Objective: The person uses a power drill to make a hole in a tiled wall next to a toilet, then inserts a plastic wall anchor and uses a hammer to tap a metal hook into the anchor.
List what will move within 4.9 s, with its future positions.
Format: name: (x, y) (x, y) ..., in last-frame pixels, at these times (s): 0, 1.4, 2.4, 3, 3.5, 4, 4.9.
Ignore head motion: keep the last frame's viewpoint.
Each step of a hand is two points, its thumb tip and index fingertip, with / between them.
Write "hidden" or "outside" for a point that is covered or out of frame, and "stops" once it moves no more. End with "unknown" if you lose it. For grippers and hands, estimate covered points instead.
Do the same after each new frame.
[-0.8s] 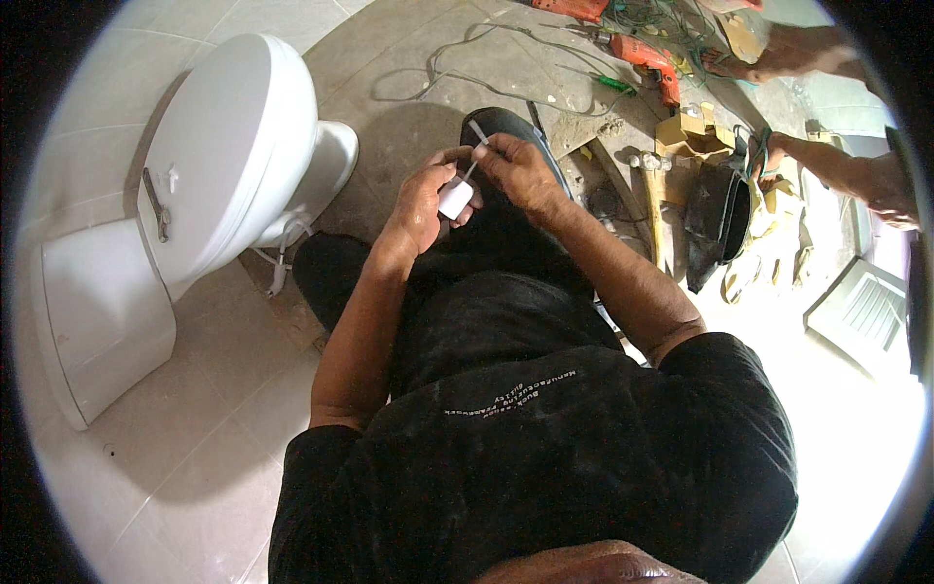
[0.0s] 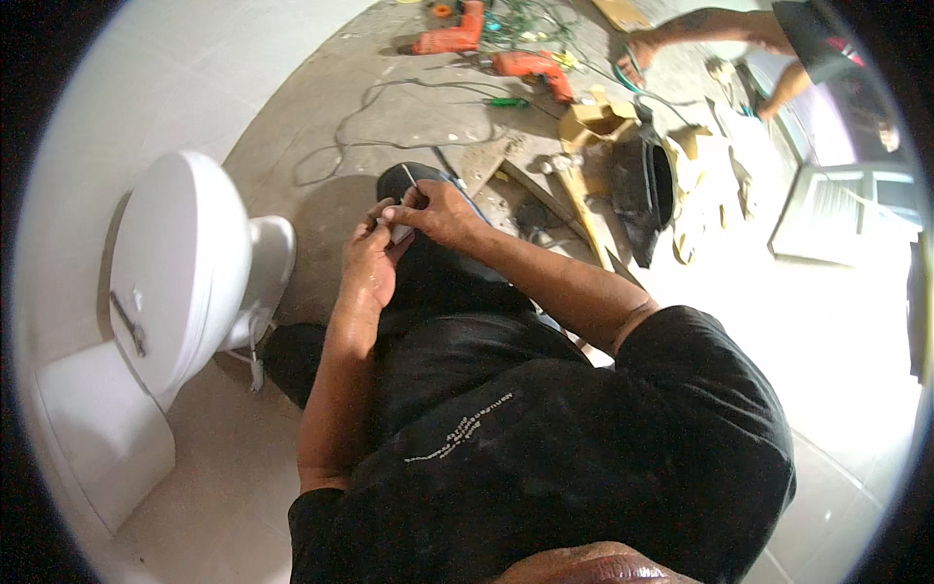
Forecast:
small white plastic holder with screw: (400, 229) (580, 189) hidden hidden hidden hidden hidden
left hand: (382, 212)/(391, 202) (251, 319)/(259, 335) (213, 275)/(184, 243) (223, 285)/(194, 254) (240, 302)/(214, 267) (369, 543)/(361, 510) (179, 405)/(203, 411)
right hand: (387, 217)/(410, 214) (587, 208)/(588, 200) (499, 243)/(506, 202) (502, 286)/(492, 270) (505, 372)/(510, 355) (625, 383)/(620, 379) (735, 311)/(722, 308)

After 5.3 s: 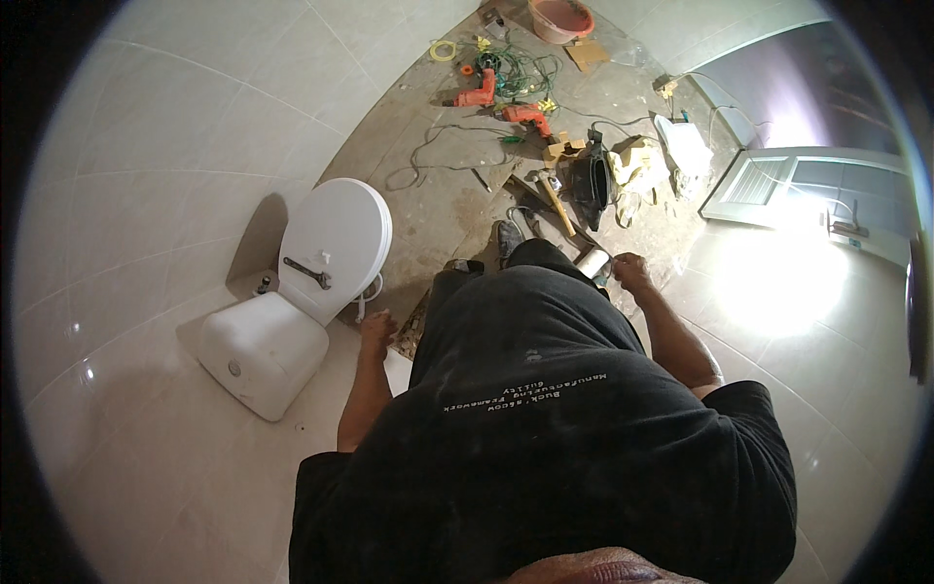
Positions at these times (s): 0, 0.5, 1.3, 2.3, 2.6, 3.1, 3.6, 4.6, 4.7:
left hand: (387, 309)/(390, 312) (385, 291)/(389, 294) (439, 327)/(433, 327) (381, 309)/(382, 312) (396, 271)/(398, 275) (377, 278)/(380, 283) (402, 249)/(400, 249) (368, 134)/(369, 145) (371, 140)/(370, 152)
right hand: (613, 261)/(612, 263) (603, 290)/(604, 291) (589, 307)/(594, 302) (625, 310)/(624, 313) (609, 292)/(608, 292) (611, 287)/(609, 290) (630, 179)/(630, 183) (615, 169)/(616, 174) (618, 176)/(620, 181)

